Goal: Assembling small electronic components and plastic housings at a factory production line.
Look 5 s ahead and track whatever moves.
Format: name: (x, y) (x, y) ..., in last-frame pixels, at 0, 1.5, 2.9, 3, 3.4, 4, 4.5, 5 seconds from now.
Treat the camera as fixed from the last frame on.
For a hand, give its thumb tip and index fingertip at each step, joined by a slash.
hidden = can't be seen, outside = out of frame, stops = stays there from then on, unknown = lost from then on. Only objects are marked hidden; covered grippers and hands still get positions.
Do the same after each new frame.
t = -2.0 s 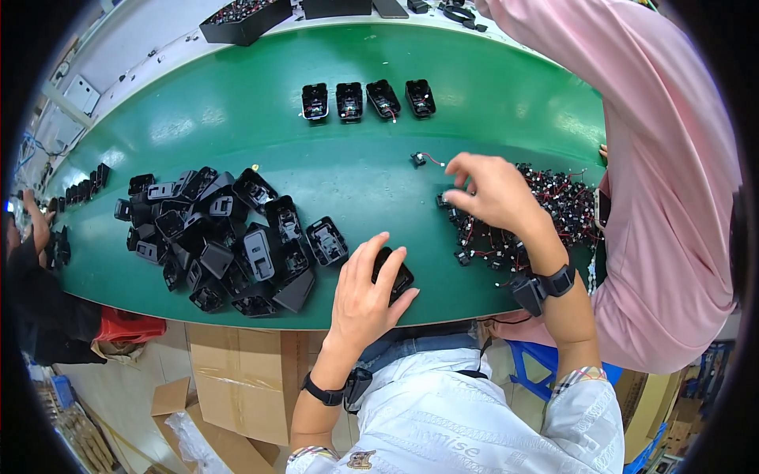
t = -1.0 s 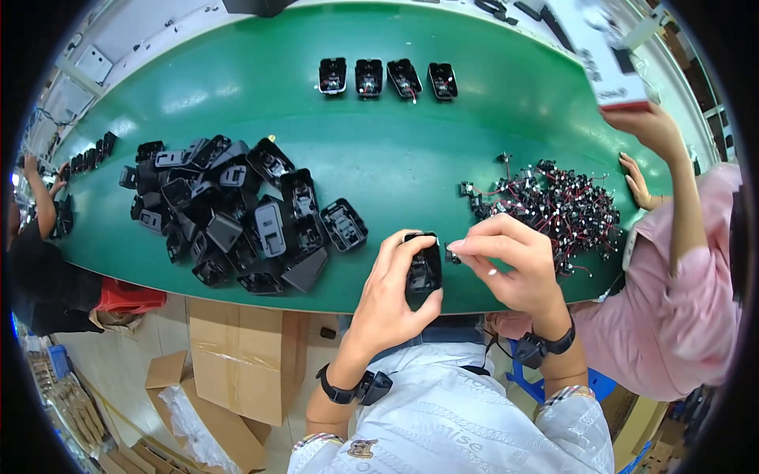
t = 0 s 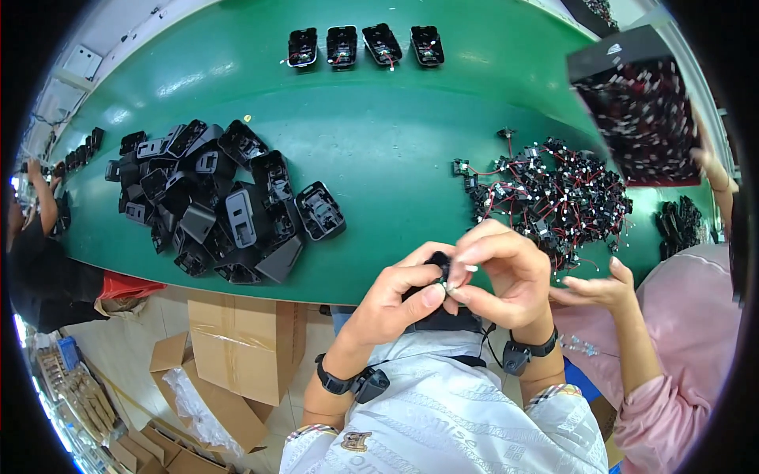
black plastic housing: (435, 278) (417, 277) (422, 271) (420, 271) (419, 267) (423, 253) (419, 237) (435, 33)
small wired circuit module: (445, 286) (424, 293) (426, 282) (424, 283) (416, 270) hidden hidden hidden
left hand: (440, 289)/(453, 301) (447, 300)/(408, 226) (436, 291)/(413, 246) (433, 289)/(410, 248) (431, 286)/(403, 241) (443, 277)/(412, 206) (452, 259)/(408, 193) (377, 246)/(366, 211)
right hand: (454, 291)/(460, 258) (423, 298)/(431, 286) (435, 296)/(430, 240) (431, 295)/(428, 245) (426, 287)/(422, 240) (449, 296)/(454, 236) (465, 270)/(448, 258) (428, 47)/(443, 44)

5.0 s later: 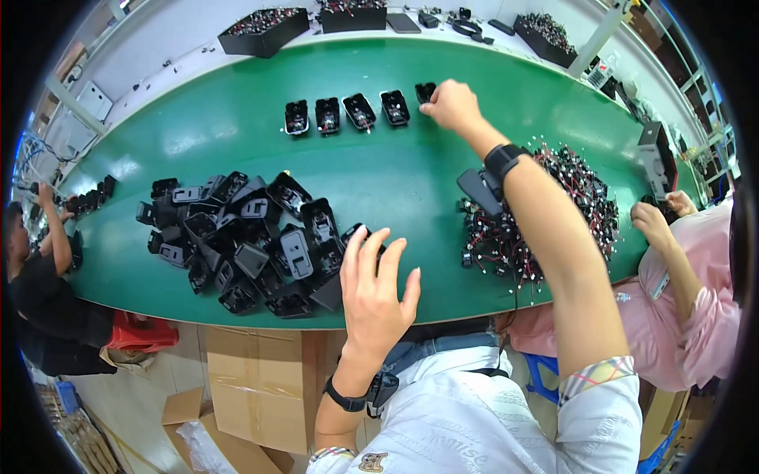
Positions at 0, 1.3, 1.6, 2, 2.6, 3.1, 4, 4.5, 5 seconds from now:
black plastic housing: (427, 96) (397, 107) stops
black plastic housing: (359, 243) (412, 266) (413, 273) (412, 276) (428, 289) (406, 302) (413, 295) (427, 293) (425, 286)
small wired circuit module: hidden (467, 264) (450, 257) (453, 265) (440, 287) (427, 304) (406, 295) hidden hidden
left hand: (410, 273)/(400, 243) (422, 289)/(409, 245) (425, 293)/(409, 246) (417, 300)/(409, 250) (438, 317)/(412, 259) (356, 272)/(412, 285) (362, 267)/(410, 274) (400, 263)/(423, 263) (418, 277)/(406, 280)
right hand: (422, 108)/(434, 105) (465, 279)/(464, 256) (452, 277)/(453, 268) (454, 282)/(454, 272) (444, 297)/(444, 289) (437, 313)/(442, 309) (424, 338)/(419, 310) (433, 327)/(438, 298) (452, 309)/(451, 302)

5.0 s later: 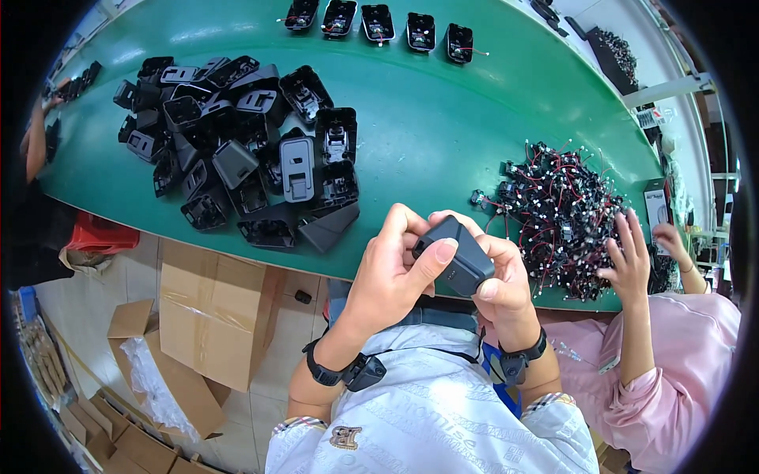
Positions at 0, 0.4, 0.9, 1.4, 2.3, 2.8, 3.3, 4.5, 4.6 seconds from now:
black plastic housing: (455, 255) (444, 242) (444, 214) (484, 54) (518, 43) stops
black plastic housing: (328, 226) (328, 226) (328, 226) (328, 226) (387, 209) hidden hidden (397, 267) (419, 272)
small wired circuit module: hidden hidden hidden hidden (468, 177) (446, 210) (425, 240) (459, 262) (462, 262)
left hand: (449, 241)/(424, 237) (435, 227)/(424, 223) (414, 195)/(439, 180) (335, 254)/(333, 245) (375, 228)/(388, 220) (450, 311)/(456, 282) (421, 325)/(424, 302) (394, 248)/(387, 204) (404, 256)/(414, 231)
right hand: (479, 292)/(472, 281) (468, 287)/(455, 259) (445, 267)/(447, 232) (471, 76)/(477, 64) (468, 186)/(466, 164) (452, 237)/(460, 231) (426, 244)/(426, 230) (466, 246)/(470, 245) (469, 247)/(471, 245)

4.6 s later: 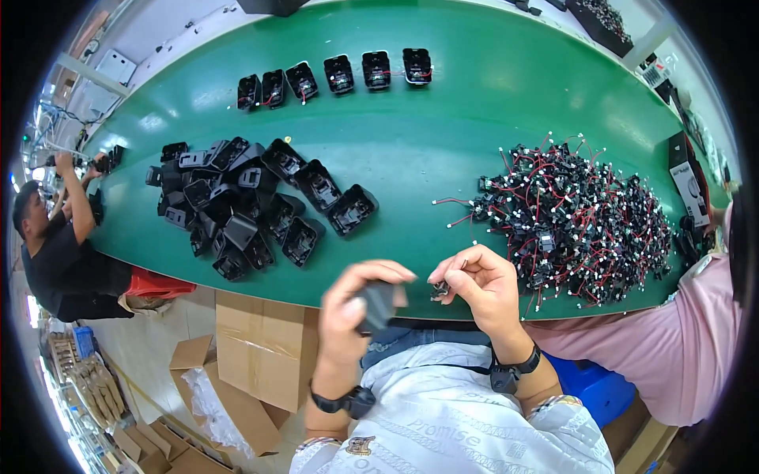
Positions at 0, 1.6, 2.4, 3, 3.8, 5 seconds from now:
black plastic housing: (377, 306) (418, 304) (411, 295) (445, 282) (412, 262) (419, 312)
small wired circuit module: (439, 289) (426, 313) (407, 300) hidden hidden hidden
left hand: (356, 294)/(381, 269) (384, 269)/(429, 275) (372, 279)/(411, 258) (422, 264)/(433, 273) (423, 286)/(397, 227) (438, 327)/(419, 280)
right hand: (444, 274)/(448, 271) (441, 323)/(437, 323) (421, 338)/(420, 317) (467, 320)/(468, 297) (462, 253)/(415, 240) (446, 338)/(429, 314)

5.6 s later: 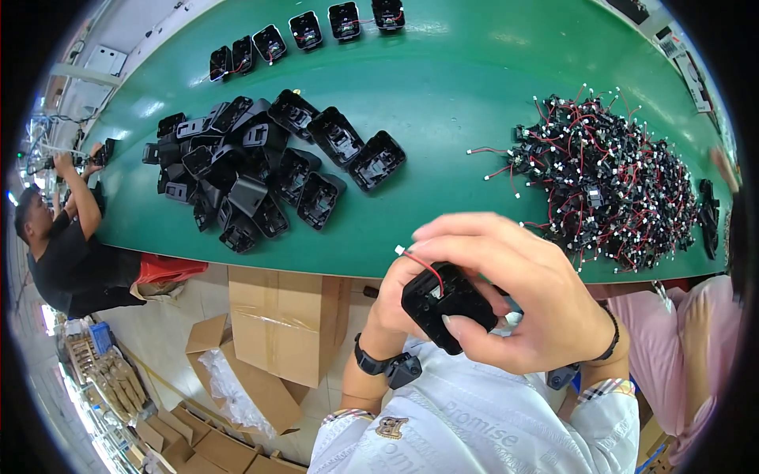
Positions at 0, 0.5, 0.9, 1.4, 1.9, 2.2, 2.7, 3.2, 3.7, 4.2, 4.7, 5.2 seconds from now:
black plastic housing: (447, 307) (442, 304) (450, 292) (475, 274) (464, 266) (466, 270) (464, 262) (472, 265) (480, 267) (475, 252) (448, 253) (450, 258)
small wired circuit module: (436, 293) (437, 289) (437, 280) hidden hidden hidden (455, 275) hidden hidden hidden (449, 252) (458, 260)
left hand: (457, 321)/(464, 256) (435, 319)/(455, 257) (429, 338)/(449, 247) (495, 314)/(485, 229) (501, 281)/(466, 226) (492, 282)/(472, 233) (410, 258)/(467, 206) (447, 284)/(472, 222) (470, 295)/(482, 232) (459, 262)/(472, 213) (418, 261)/(449, 203) (419, 283)/(432, 198)
right hand: (459, 310)/(430, 244) (446, 299)/(415, 268) (447, 296)/(414, 270) (492, 272)/(449, 216) (517, 285)/(489, 257) (525, 280)/(489, 262) (483, 291)/(470, 268) (480, 306)/(476, 288) (488, 298)/(479, 293) (477, 284)/(473, 273) (462, 296)/(449, 261) (449, 294)/(460, 263)

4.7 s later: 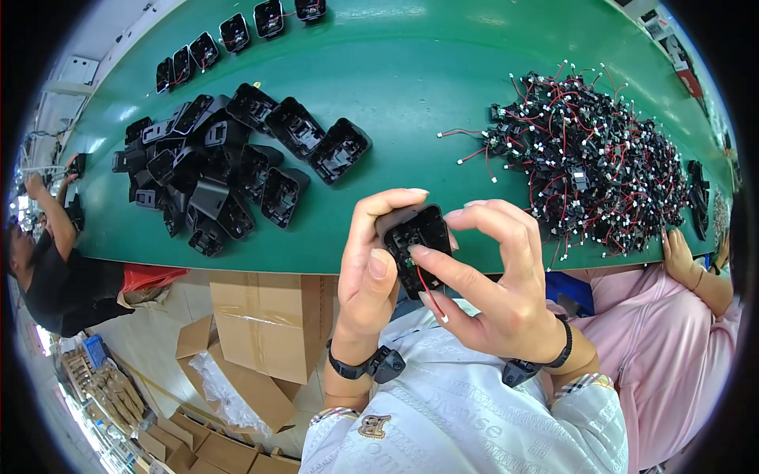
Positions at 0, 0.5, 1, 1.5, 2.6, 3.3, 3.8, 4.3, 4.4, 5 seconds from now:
black plastic housing: (417, 249) (419, 256) (427, 265) (422, 236) (430, 61) outside outside stops
small wired circuit module: (410, 255) (419, 267) hidden hidden hidden hidden outside stops
black plastic housing: (339, 150) (339, 150) (339, 150) (339, 150) (339, 150) (339, 150) (354, 143) (417, 179) (423, 182) (423, 198)
small wired circuit module: hidden hidden hidden hidden hidden hidden hidden hidden (505, 126) (488, 187)
left hand: (383, 259)/(421, 190) (385, 286)/(401, 187) (429, 314)/(405, 212) (450, 262)/(425, 190) (418, 217)/(410, 186) (418, 217)/(417, 200) (373, 170)/(365, 127) (439, 197)/(386, 138) (445, 198)/(406, 134) (448, 218)/(425, 151)
right hand: (440, 291)/(422, 255) (425, 288)/(434, 258) (448, 279)/(449, 250) (443, 257)/(447, 230) (450, 103)/(442, 111) (372, 28)/(406, 1) (493, 152)/(491, 129) (499, 140)/(517, 120) (507, 141)/(518, 121) (469, 199)/(496, 186)

